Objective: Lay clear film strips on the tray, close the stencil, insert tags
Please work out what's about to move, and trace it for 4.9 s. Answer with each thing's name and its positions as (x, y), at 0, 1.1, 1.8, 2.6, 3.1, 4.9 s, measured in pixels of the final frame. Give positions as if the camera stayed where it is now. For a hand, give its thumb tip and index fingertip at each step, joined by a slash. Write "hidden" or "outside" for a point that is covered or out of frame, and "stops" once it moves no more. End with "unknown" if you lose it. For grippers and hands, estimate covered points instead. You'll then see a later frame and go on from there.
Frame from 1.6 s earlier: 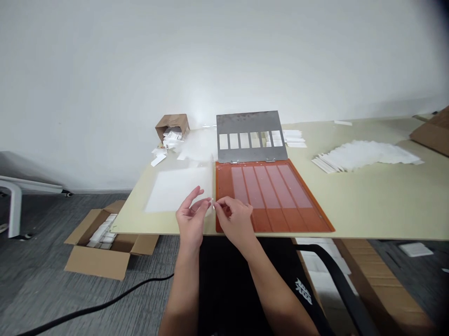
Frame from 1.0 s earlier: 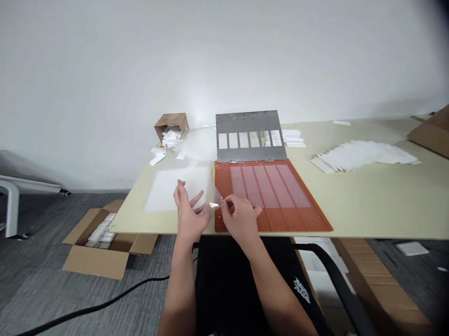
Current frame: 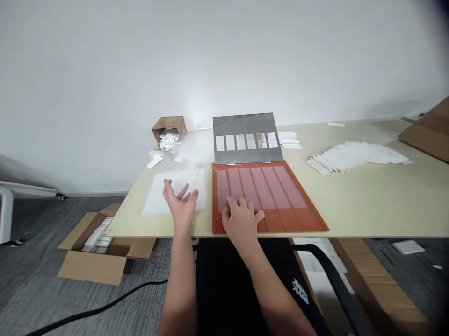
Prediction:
hinged gray metal stencil: (247, 138) (247, 138) (247, 142) (252, 166) (261, 192) (257, 200)
left hand: (196, 190)/(165, 176) (151, 240)/(176, 248) (187, 205)/(187, 194) (220, 182)/(206, 159) (214, 210)/(223, 205) unknown
right hand: (229, 209)/(228, 205) (247, 190)/(247, 188) (232, 115)/(237, 118) (266, 150)/(255, 147) (264, 206)/(259, 201) (272, 151)/(279, 144)

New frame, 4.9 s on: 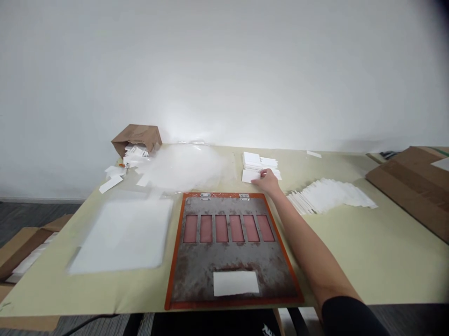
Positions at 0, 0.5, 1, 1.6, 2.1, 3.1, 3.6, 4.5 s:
small stack of white tags: (251, 175) (250, 176) (243, 177) (168, 207) (170, 212) (157, 217) (158, 217) (163, 217)
right hand: (252, 181)/(261, 174) (252, 182)/(262, 171) (244, 185)/(248, 181) (176, 210)/(177, 198) (180, 212)/(175, 209) (194, 217)/(197, 217) (194, 217)/(196, 219) (194, 226)/(193, 222)

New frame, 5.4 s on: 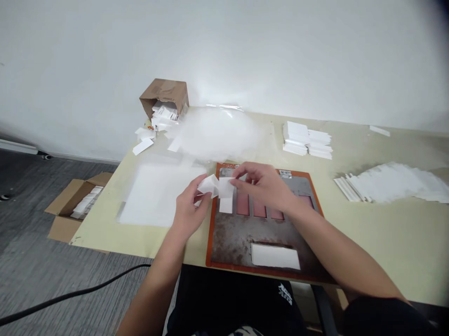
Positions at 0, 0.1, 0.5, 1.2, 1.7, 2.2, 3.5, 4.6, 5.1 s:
small stack of white tags: (208, 186) (209, 184) (206, 182) (206, 183) (219, 187) (230, 200) stops
white rectangular tag: (226, 188) (238, 190) (245, 199) stops
white rectangular tag: hidden hidden hidden hidden hidden hidden (240, 210) (261, 202) (260, 203)
left hand: (210, 194)/(206, 176) (209, 193)/(202, 175) (209, 191)/(197, 173) (209, 191)/(196, 173) (217, 196)/(211, 176) (230, 208)/(235, 190) (226, 203)/(229, 187) stops
right hand: (233, 182)/(233, 181) (241, 180)/(240, 176) (247, 188)/(247, 187) (250, 189)/(247, 186) (247, 192)/(242, 184) (246, 202)/(238, 200) (253, 208)/(248, 212) (265, 192)/(265, 191) (268, 191)/(266, 189)

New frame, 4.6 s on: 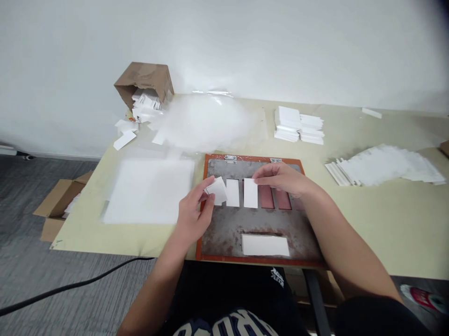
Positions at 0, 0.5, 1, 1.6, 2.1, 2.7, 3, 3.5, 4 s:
small stack of white tags: (217, 190) (217, 190) (228, 196) (236, 205) (232, 201) (229, 203) stops
left hand: (211, 196)/(213, 179) (212, 197)/(213, 180) (222, 205)/(226, 187) (229, 216)/(237, 196) (226, 210)/(229, 193) (222, 211)/(222, 191) stops
right hand: (254, 183)/(255, 182) (256, 182)/(256, 179) (251, 189)/(249, 187) (255, 212)/(239, 207) (274, 183)/(269, 182) (272, 180)/(269, 178) (272, 181)/(269, 180) (271, 181)/(269, 182) (270, 185)/(267, 182)

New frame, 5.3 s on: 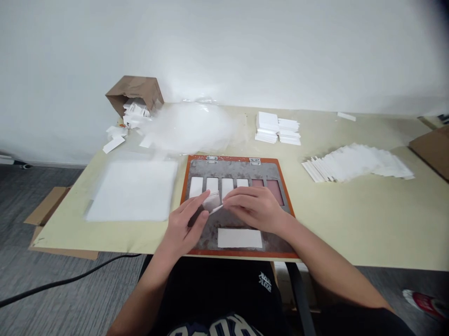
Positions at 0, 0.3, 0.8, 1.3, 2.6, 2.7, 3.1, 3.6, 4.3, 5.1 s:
white rectangular tag: hidden (258, 192) (265, 186) (264, 186) stops
right hand: (230, 206)/(223, 209) (259, 181)/(255, 181) (263, 178)/(261, 179) (263, 178)/(261, 179) (268, 194)/(263, 183) (267, 195)/(263, 183) (259, 191)/(253, 183) (233, 203)/(218, 197) (230, 206)/(222, 204) (230, 209)/(222, 208)

